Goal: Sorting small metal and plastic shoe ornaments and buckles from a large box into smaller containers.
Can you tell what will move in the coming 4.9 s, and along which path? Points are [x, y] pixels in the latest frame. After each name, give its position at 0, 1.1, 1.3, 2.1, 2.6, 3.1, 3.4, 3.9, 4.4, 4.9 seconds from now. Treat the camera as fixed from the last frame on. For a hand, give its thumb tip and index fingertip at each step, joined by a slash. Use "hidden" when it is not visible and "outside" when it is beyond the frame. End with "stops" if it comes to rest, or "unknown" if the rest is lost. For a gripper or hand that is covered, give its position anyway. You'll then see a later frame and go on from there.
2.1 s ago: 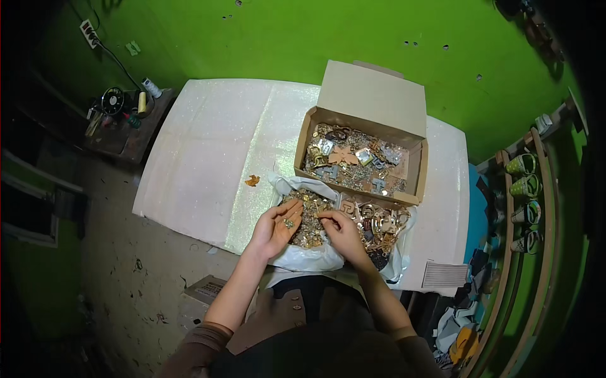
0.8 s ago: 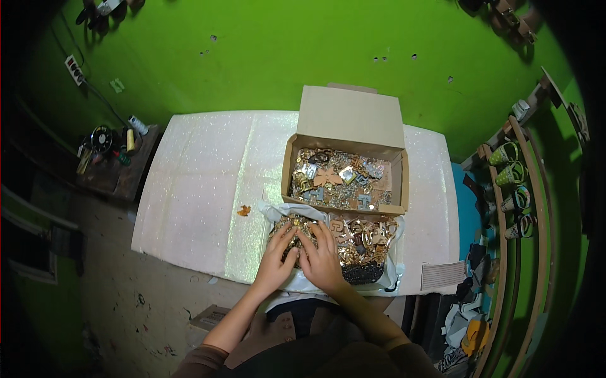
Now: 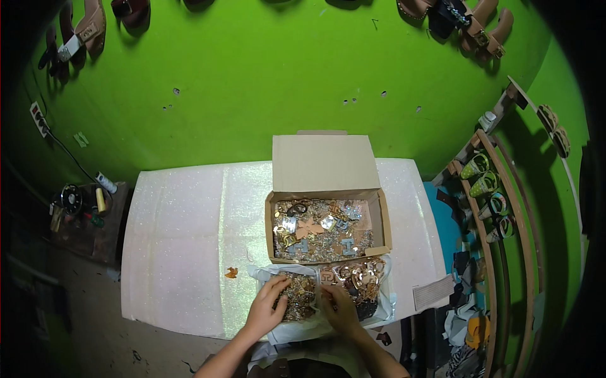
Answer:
rhinestone bow ornament with tan backing: [310, 228] [309, 238] [314, 242] [291, 223] [290, 230] [288, 230] [289, 230] [288, 229] [285, 234] [286, 235]
left hand: [287, 297]/[289, 282] [301, 235]/[294, 228] [301, 235]/[294, 229] [277, 215]/[293, 206] [279, 221]/[293, 214] [280, 221]/[292, 214] [280, 222]/[291, 215] [279, 218]/[291, 212] [281, 224]/[291, 221] [282, 225]/[291, 223]
right hand: [324, 298]/[324, 287] [314, 237]/[307, 222] [320, 239]/[316, 230] [325, 218]/[319, 212] [337, 233]/[333, 227] [332, 231]/[332, 229] [331, 235]/[332, 235] [331, 251]/[332, 249] [335, 224]/[337, 222] [326, 253]/[327, 252]

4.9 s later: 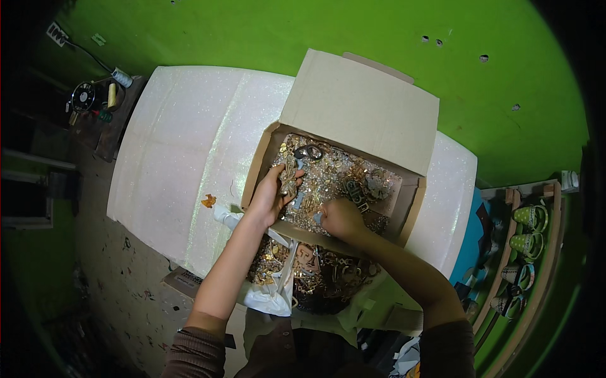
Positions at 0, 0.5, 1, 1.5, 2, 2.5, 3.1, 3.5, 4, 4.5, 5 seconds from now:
rhinestone bow ornament with tan backing: [288, 177] [288, 173] [285, 171] [315, 174] [294, 171] [281, 169] [291, 170] [286, 166] stops
square gold plate buckle: hidden hidden [308, 214] [313, 188] [299, 191] [283, 189] [297, 191] [288, 186] [291, 189] [311, 195] [292, 186]
handful of gold buckles and ornaments: hidden hidden hidden hidden hidden hidden hidden hidden hidden [300, 197] [286, 191]
left hand: [281, 166]/[296, 167] [280, 161]/[297, 164] [277, 161]/[294, 163] [306, 174]/[330, 173] [282, 171]/[302, 163] [268, 167]/[286, 160] [281, 168]/[301, 162] [275, 164]/[292, 156] [279, 165]/[295, 158] [294, 166]/[312, 165] [278, 163]/[295, 156]
right hand: [326, 217]/[328, 216] [308, 210]/[308, 208] [310, 212]/[313, 214] [330, 197]/[328, 185] [334, 197]/[327, 186] [322, 202]/[315, 181] [326, 178]/[324, 174] [340, 199]/[328, 187] [344, 208]/[338, 203] [305, 182]/[297, 175] [323, 212]/[311, 196]

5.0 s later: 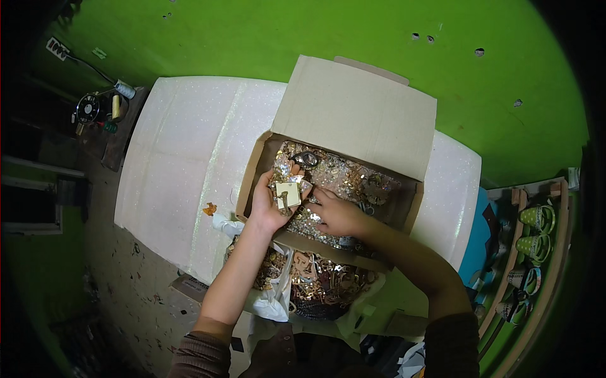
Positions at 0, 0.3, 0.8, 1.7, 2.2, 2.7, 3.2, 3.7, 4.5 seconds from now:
rhinestone bow ornament with tan backing: [285, 173] [285, 175] [284, 173] [283, 170] [297, 172] [306, 179] [254, 227] [237, 235] [249, 244]
square gold plate buckle: [288, 194] [287, 196] [305, 199] [289, 195] [302, 198] [308, 208] [250, 249] [243, 257] [251, 266]
handful of gold buckles and ornaments: [282, 199] [282, 201] [293, 194] [281, 192] [293, 194] [300, 201] [245, 242] [236, 253] [243, 259]
left hand: [274, 172]/[291, 164] [275, 173]/[291, 165] [285, 170]/[308, 168] [271, 173]/[289, 165] [284, 173]/[306, 169] [293, 180]/[319, 180] [241, 221]/[259, 225] [232, 232]/[246, 237] [240, 242]/[255, 242]
right hand: [321, 219]/[309, 203] [329, 222]/[318, 211] [306, 190]/[296, 175] [312, 231]/[310, 228] [326, 195]/[321, 191] [348, 197]/[341, 185] [281, 259]/[279, 250] [234, 284]/[246, 275] [275, 294]/[278, 289]

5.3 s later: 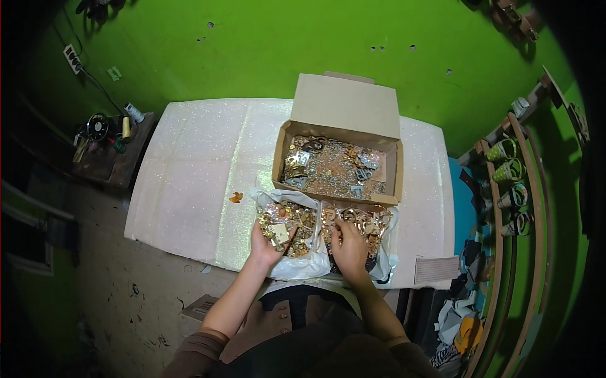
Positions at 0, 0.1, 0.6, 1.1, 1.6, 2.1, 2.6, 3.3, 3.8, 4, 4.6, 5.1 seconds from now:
rhinestone bow ornament with tan backing: [274, 215] [280, 215] [285, 214] [287, 216] [285, 215] [282, 214] [283, 213] [287, 219] [291, 220] [289, 221] [290, 220] [288, 226]
square gold plate buckle: [278, 233] [284, 233] [286, 232] [287, 233] [289, 230] [286, 231] [288, 231] [287, 231] [288, 233] [328, 223] [353, 219] [353, 219]
handful of gold buckles and ornaments: [271, 230] [274, 229] [276, 227] [276, 228] [278, 225] [275, 225] [276, 224] [276, 226] [277, 225] [281, 227] stops
left hand: [265, 215]/[278, 208] [268, 215]/[281, 208] [267, 216]/[281, 210] [267, 218]/[281, 212] [271, 216]/[285, 208] [270, 215]/[281, 207] [271, 214]/[284, 206] [273, 214]/[288, 207] [273, 214]/[288, 208] [272, 215]/[286, 207] [275, 215]/[288, 209] [277, 216]/[292, 211]
right hand: [336, 230]/[339, 222] [321, 236]/[323, 229] [288, 251]/[292, 245] [291, 251]/[295, 250] [297, 245]/[297, 244] [345, 230]/[339, 231] [310, 233]/[312, 229] [296, 238]/[299, 236] [304, 241]/[306, 236] [339, 230]/[339, 230] [318, 226]/[323, 215] [286, 210]/[285, 199]

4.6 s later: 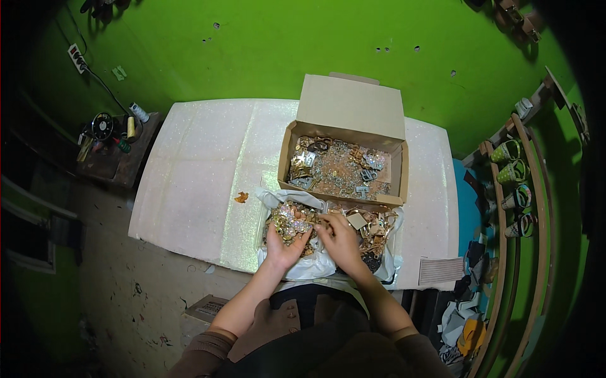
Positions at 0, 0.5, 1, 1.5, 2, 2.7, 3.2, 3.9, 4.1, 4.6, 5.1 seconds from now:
rhinestone bow ornament with tan backing: [294, 221] [292, 228] [295, 225] [299, 222] [302, 223] [301, 225] [296, 228] [296, 229] [294, 220] [290, 224] [326, 211]
right hand: [321, 227]/[327, 215] [290, 211]/[289, 200] [283, 224]/[280, 218] [311, 224]/[312, 218] [348, 227]/[352, 227] [316, 229]/[320, 220] [300, 235]/[302, 232] [305, 228]/[306, 225] [306, 232]/[307, 225] [308, 244]/[300, 232] [338, 216]/[337, 213]

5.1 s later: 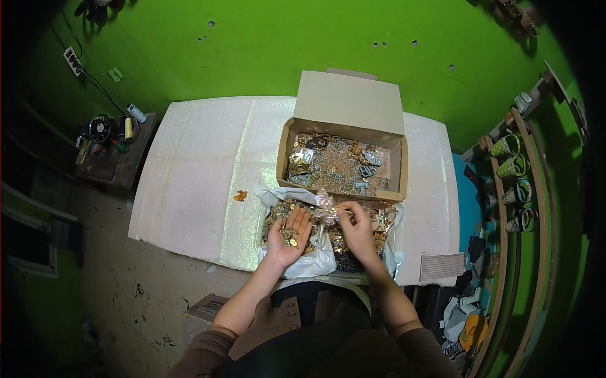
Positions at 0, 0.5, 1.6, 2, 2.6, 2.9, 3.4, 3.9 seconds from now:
rhinestone bow ornament with tan backing: [326, 208] [335, 214] [339, 216] [339, 216] [339, 216] [339, 216] hidden hidden
handful of gold buckles and ornaments: [288, 235] [288, 234] [285, 234] [289, 234] [295, 231] [295, 231] [296, 237] [300, 232]
small oval gold ornament: [293, 243] [292, 241] [304, 234] [310, 231] hidden hidden hidden hidden
left hand: [284, 219]/[297, 207] [282, 217]/[296, 206] [279, 219]/[293, 206] [283, 218]/[296, 205] [290, 213]/[302, 202] [295, 214]/[306, 206] [297, 217]/[301, 221] [299, 215]/[311, 217]
right hand: [338, 214]/[337, 210] [342, 220]/[345, 212] [294, 241]/[295, 236] [318, 229]/[310, 231] [359, 220]/[363, 213] [306, 230]/[304, 220] [309, 230]/[307, 223] [316, 225]/[313, 219]

